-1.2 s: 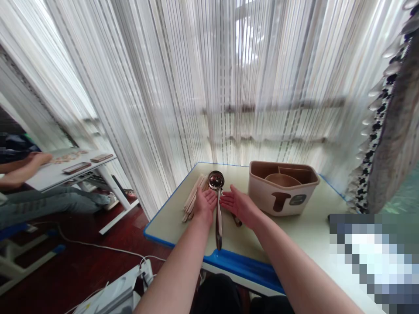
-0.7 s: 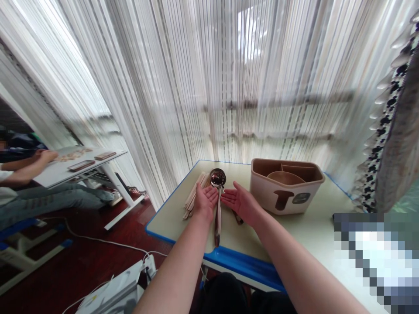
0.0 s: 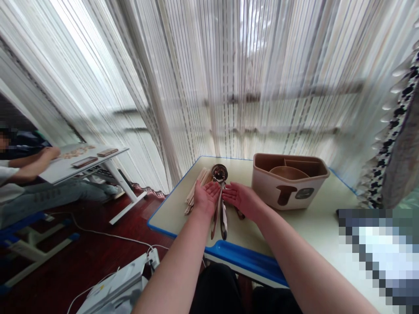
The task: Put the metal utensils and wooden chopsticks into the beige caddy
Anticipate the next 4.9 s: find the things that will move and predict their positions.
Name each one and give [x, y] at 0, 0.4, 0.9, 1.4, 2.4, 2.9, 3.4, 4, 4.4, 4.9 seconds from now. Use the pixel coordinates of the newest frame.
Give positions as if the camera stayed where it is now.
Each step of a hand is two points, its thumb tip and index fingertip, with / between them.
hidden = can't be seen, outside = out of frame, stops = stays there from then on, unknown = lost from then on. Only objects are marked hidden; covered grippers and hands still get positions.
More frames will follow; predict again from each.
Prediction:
metal slotted ladle: [222, 197] [221, 196] [223, 193] [224, 186] [272, 136] [340, 90] [317, 111] [322, 116] [320, 124] [336, 132]
left hand: [200, 179]/[211, 181] [198, 179]/[209, 180] [197, 179]/[209, 180] [213, 174]/[215, 175] [276, 134]/[273, 130] [355, 92]/[345, 89] [326, 111]/[319, 108] [340, 117]/[325, 118] [337, 115]/[325, 115] [337, 135]/[327, 134]
right hand: [229, 183]/[226, 185] [224, 197]/[221, 196] [224, 200]/[222, 197] [225, 198]/[225, 194] [271, 166]/[267, 159] [340, 125]/[333, 121] [317, 134]/[312, 138] [319, 148]/[316, 150] [327, 155]/[320, 155] outside/[386, 90]

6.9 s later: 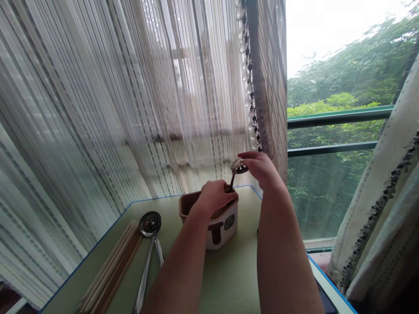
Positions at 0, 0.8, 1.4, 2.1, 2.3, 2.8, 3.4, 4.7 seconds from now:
metal slotted ladle: [149, 253] [149, 253] [149, 253] [149, 253] [133, 266] [147, 262] [140, 254] [137, 241]
left hand: [237, 194]/[228, 192] [229, 185]/[231, 182] [176, 186]/[175, 176] [120, 219]/[123, 214] [119, 221]/[122, 217] [117, 225]/[120, 220] [124, 220]/[127, 218] [130, 221]/[127, 205]
right hand: [242, 163]/[237, 156] [250, 162]/[244, 157] [227, 155]/[219, 146] [136, 264]/[140, 260] [127, 286]/[137, 270] [146, 275]/[152, 270] [142, 269]/[141, 268] [139, 255]/[142, 243]

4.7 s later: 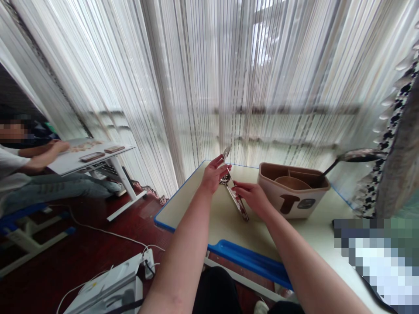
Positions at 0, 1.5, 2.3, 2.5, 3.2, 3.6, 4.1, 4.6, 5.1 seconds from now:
metal slotted ladle: [230, 180] [249, 156] [329, 121] [347, 123] [348, 152] [345, 158] [339, 161] stops
metal slotted ladle: [226, 181] [226, 181] [226, 181] [226, 181] [226, 181] [226, 181] [226, 181] [226, 181] [234, 192]
left hand: [227, 165]/[223, 155] [247, 144]/[240, 132] [344, 109]/[333, 91] [369, 109]/[360, 91] [356, 145]/[358, 130] [342, 159]/[357, 147] [340, 162]/[353, 150] [299, 150]/[306, 145] [226, 180]/[226, 175]
right hand: [234, 187]/[231, 183] [251, 174]/[246, 166] [327, 151]/[318, 143] [339, 150]/[332, 142] [380, 172]/[370, 168] [363, 184]/[359, 179] [354, 191]/[352, 186] [367, 191]/[361, 187] [244, 210]/[242, 201]

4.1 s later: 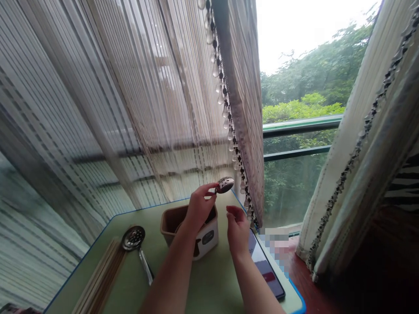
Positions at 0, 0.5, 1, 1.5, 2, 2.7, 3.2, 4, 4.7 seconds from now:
metal slotted ladle: [141, 256] [141, 256] [137, 269] [143, 264] [141, 268] [139, 269] [131, 268] [157, 229] [206, 180]
left hand: [214, 197]/[218, 185] [177, 205]/[182, 197] [124, 256]/[126, 247] [136, 256]/[134, 252] [139, 252]/[138, 254] [134, 253]/[133, 253] [127, 251]/[128, 248] [151, 225]/[154, 208] [210, 172]/[207, 165]
right hand: [230, 214]/[229, 209] [229, 220]/[228, 214] [144, 297]/[146, 280] [156, 286]/[152, 286] [150, 291]/[145, 296] [149, 300]/[142, 298] [148, 297]/[140, 293] [167, 268]/[165, 257] [206, 210]/[207, 199]

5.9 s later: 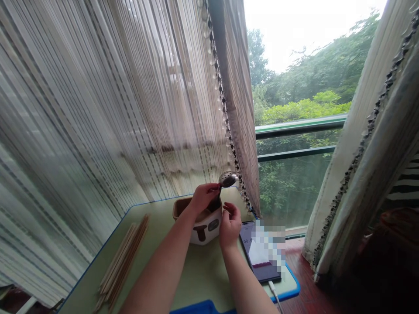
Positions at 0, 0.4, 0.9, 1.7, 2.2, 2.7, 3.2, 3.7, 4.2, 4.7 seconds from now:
wooden chopstick: hidden hidden hidden hidden hidden [118, 278] [120, 278] [145, 258] [152, 263] [182, 218]
left hand: [221, 192]/[222, 187] [221, 194]/[224, 189] [224, 192]/[224, 189] [210, 197]/[208, 187] [117, 227]/[114, 218] [98, 259]/[99, 247] [101, 259]/[102, 246] [102, 260]/[103, 248] [122, 239]/[133, 228] [169, 190]/[172, 183]
right hand: [227, 211]/[227, 205] [227, 211]/[228, 204] [227, 213]/[227, 206] [226, 214]/[226, 208] [183, 248]/[177, 241] [130, 272]/[122, 265] [130, 279]/[120, 277] [149, 262]/[147, 261] [152, 265]/[153, 263] [181, 219]/[181, 214]

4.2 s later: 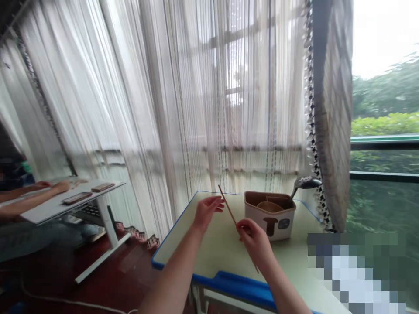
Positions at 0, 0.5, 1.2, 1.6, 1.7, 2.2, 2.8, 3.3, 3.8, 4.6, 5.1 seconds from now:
wooden chopstick: [238, 227] [267, 198] [261, 167] [263, 167] [263, 168] [263, 166] [263, 162] [265, 161] [264, 175] [267, 186] [268, 187]
left hand: [220, 200]/[221, 197] [260, 172]/[257, 170] [261, 165]/[258, 161] [264, 165]/[261, 162] [264, 165]/[261, 162] [264, 165]/[261, 161] [265, 164]/[263, 161] [267, 165]/[265, 161] [265, 167]/[262, 165] [268, 184]/[268, 183] [269, 181]/[269, 179]
right hand: [238, 227]/[237, 228] [267, 199]/[264, 196] [263, 173]/[260, 172] [265, 175]/[262, 174] [266, 175]/[263, 174] [267, 175]/[265, 176] [267, 173]/[265, 173] [269, 174]/[266, 175] [267, 182]/[266, 186] [276, 161]/[272, 158] [281, 161]/[277, 159]

